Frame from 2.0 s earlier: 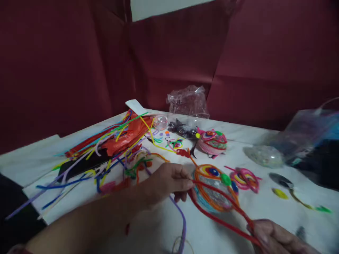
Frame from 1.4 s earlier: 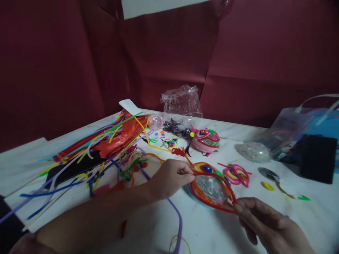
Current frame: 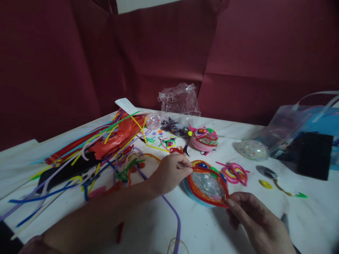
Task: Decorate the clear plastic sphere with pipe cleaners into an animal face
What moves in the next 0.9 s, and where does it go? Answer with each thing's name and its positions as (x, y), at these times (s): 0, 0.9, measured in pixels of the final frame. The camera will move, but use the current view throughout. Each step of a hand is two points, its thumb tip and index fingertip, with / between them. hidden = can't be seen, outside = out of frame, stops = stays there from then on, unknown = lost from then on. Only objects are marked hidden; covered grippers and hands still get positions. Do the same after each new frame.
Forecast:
right hand: (227, 197)/(227, 200) (227, 196)/(229, 187)

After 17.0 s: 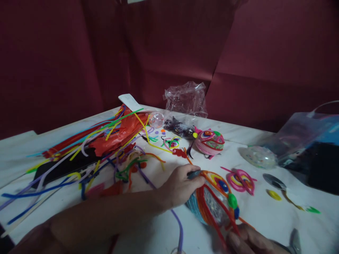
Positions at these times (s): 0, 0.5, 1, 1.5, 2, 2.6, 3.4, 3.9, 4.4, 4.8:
red pipe cleaner loop: (220, 214) (222, 216) (223, 232) (223, 231) (225, 235) (222, 232) (220, 226) stops
clear sphere wrapped in orange and blue pipe cleaners: (213, 200) (211, 197) (222, 207) (226, 211) stops
left hand: (204, 179)/(204, 172) (202, 173)/(204, 174) (214, 189)/(208, 178) (219, 199)/(210, 177) (225, 212)/(218, 184) (227, 219)/(229, 182) (227, 212)/(227, 178) (226, 208)/(223, 177) (226, 205)/(231, 180) (227, 211)/(226, 183)

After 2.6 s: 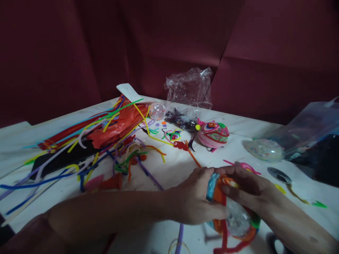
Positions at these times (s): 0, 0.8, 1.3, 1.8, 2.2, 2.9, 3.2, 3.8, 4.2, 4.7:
red pipe cleaner loop: (225, 227) (222, 221) (220, 221) (221, 221) (222, 222) (225, 224) (226, 225) (227, 223) (227, 223) (230, 226)
left hand: (231, 214)/(234, 176) (231, 207)/(231, 172) (230, 203)/(227, 170) (230, 201)/(236, 174) (231, 207)/(230, 176) (233, 208)/(237, 184) (234, 209)/(243, 178) (232, 205)/(231, 180) (235, 203)/(235, 179) (239, 215)/(239, 181)
right hand: (220, 181)/(213, 173) (218, 177)/(211, 170) (222, 177)/(212, 172) (218, 179)/(213, 173) (220, 179)/(213, 170) (232, 175)/(222, 171) (228, 178)/(217, 169) (238, 174)/(225, 169) (219, 182)/(214, 174) (223, 183)/(217, 174)

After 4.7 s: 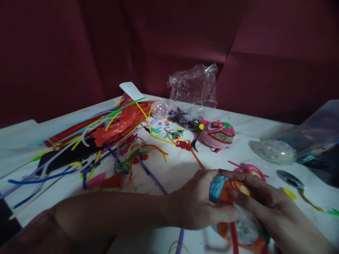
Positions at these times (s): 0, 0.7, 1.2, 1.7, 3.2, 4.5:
red pipe cleaner loop: (234, 233) (229, 232) (228, 231) (228, 231) (228, 232) (234, 247)
clear sphere wrapped in orange and blue pipe cleaners: (239, 214) (239, 215) (238, 215) (238, 216) (240, 210) (246, 225)
left hand: (245, 222)/(245, 185) (245, 216)/(238, 186) (241, 213)/(234, 183) (239, 212)/(235, 180) (235, 209)/(243, 172) (242, 240)/(246, 185)
right hand: (228, 186)/(221, 176) (243, 186)/(231, 177) (236, 186)/(226, 177) (230, 190)/(222, 176) (234, 185)/(230, 172) (242, 194)/(232, 177)

